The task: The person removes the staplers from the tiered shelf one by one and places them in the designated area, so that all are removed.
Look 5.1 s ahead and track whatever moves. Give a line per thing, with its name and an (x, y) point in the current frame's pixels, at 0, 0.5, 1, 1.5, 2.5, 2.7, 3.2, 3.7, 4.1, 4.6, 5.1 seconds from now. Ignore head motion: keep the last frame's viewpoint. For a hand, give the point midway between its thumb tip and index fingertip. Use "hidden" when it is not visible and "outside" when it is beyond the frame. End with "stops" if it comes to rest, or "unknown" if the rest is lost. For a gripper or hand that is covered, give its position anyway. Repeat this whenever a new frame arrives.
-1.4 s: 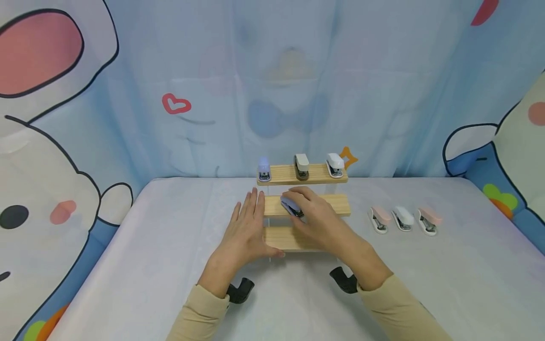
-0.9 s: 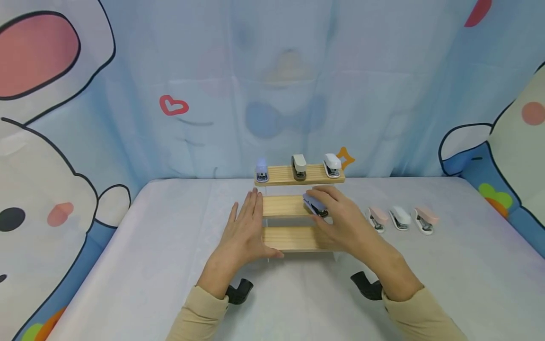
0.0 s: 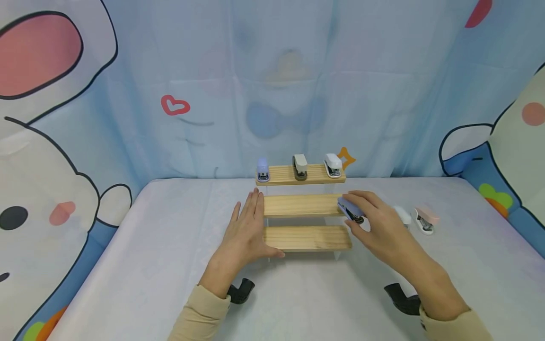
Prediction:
blue mini stapler: (350, 209) (361, 213) (375, 216) (387, 225) (388, 243) stops
right hand: (357, 208) (366, 211) (381, 215) (392, 223) (393, 241) (394, 242) (396, 243) (394, 241) (397, 226) (392, 204) (371, 188)

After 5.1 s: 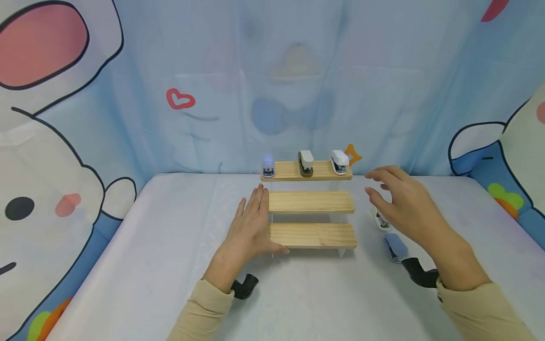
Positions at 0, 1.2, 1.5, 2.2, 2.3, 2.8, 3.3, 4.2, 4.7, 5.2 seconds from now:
white mini stapler: (340, 162) (338, 163) (337, 164) (336, 164) (337, 164) (341, 163) (352, 165) (373, 175) (386, 190) (398, 200)
right hand: (378, 186) (342, 164) (342, 163) (344, 163) (344, 163) (347, 162) (356, 165) (378, 177) (389, 190) (400, 201)

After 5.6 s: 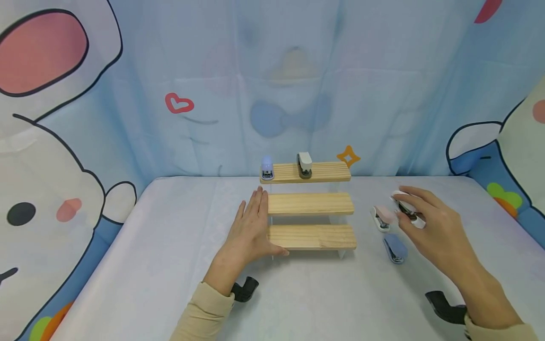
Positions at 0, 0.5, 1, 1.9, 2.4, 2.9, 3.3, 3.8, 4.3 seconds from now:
white mini stapler: (406, 207) (416, 215) (424, 221) (420, 241) stops
right hand: (407, 206) (416, 212) (420, 220) (422, 233) (424, 239) (425, 239) (426, 239) (419, 222) (403, 201)

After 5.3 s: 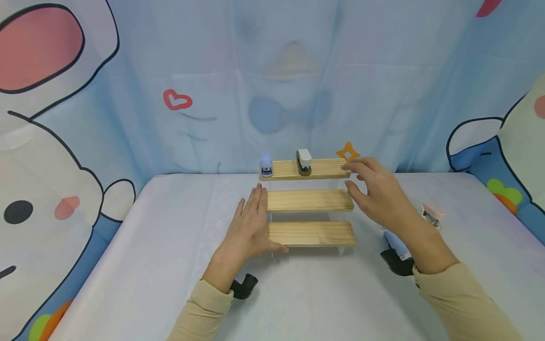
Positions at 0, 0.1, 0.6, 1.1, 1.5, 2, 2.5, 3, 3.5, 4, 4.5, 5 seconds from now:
beige and olive mini stapler: (304, 162) (304, 162) (304, 162) (304, 162) (304, 162) (305, 163) (305, 163) (307, 164) (316, 165) (325, 166) (342, 170) (358, 176)
right hand: (357, 176) (353, 175) (333, 167) (321, 163) (311, 164) (311, 165) (312, 165) (317, 162) (326, 163) (334, 163) (351, 168) (367, 175)

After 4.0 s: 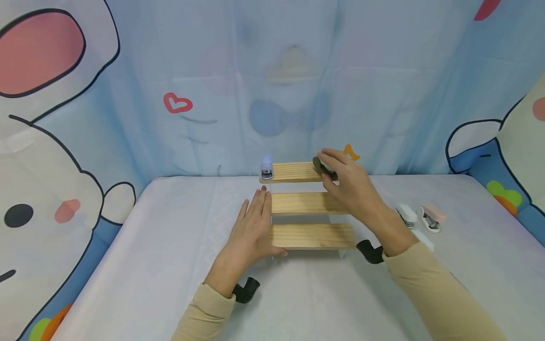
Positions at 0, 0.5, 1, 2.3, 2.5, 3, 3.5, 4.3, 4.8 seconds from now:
beige and olive mini stapler: (324, 168) (342, 172) (358, 178) (394, 198) (403, 200) (424, 200) (440, 205) (451, 227) (449, 237)
right hand: (334, 166) (351, 170) (367, 177) (400, 197) (410, 198) (430, 198) (443, 202) (451, 224) (452, 236)

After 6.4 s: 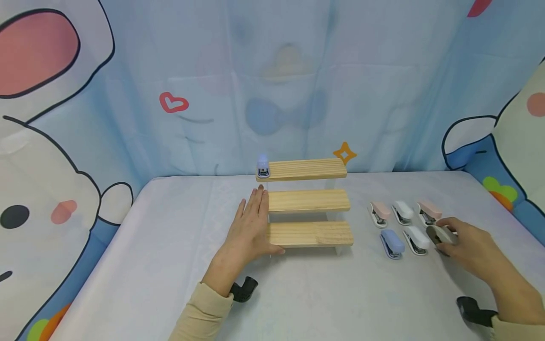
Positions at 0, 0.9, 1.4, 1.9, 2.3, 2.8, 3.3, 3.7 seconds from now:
right hand: (450, 235) (439, 210) (415, 198) (385, 187) (359, 179) (332, 174) (311, 168) (290, 167)

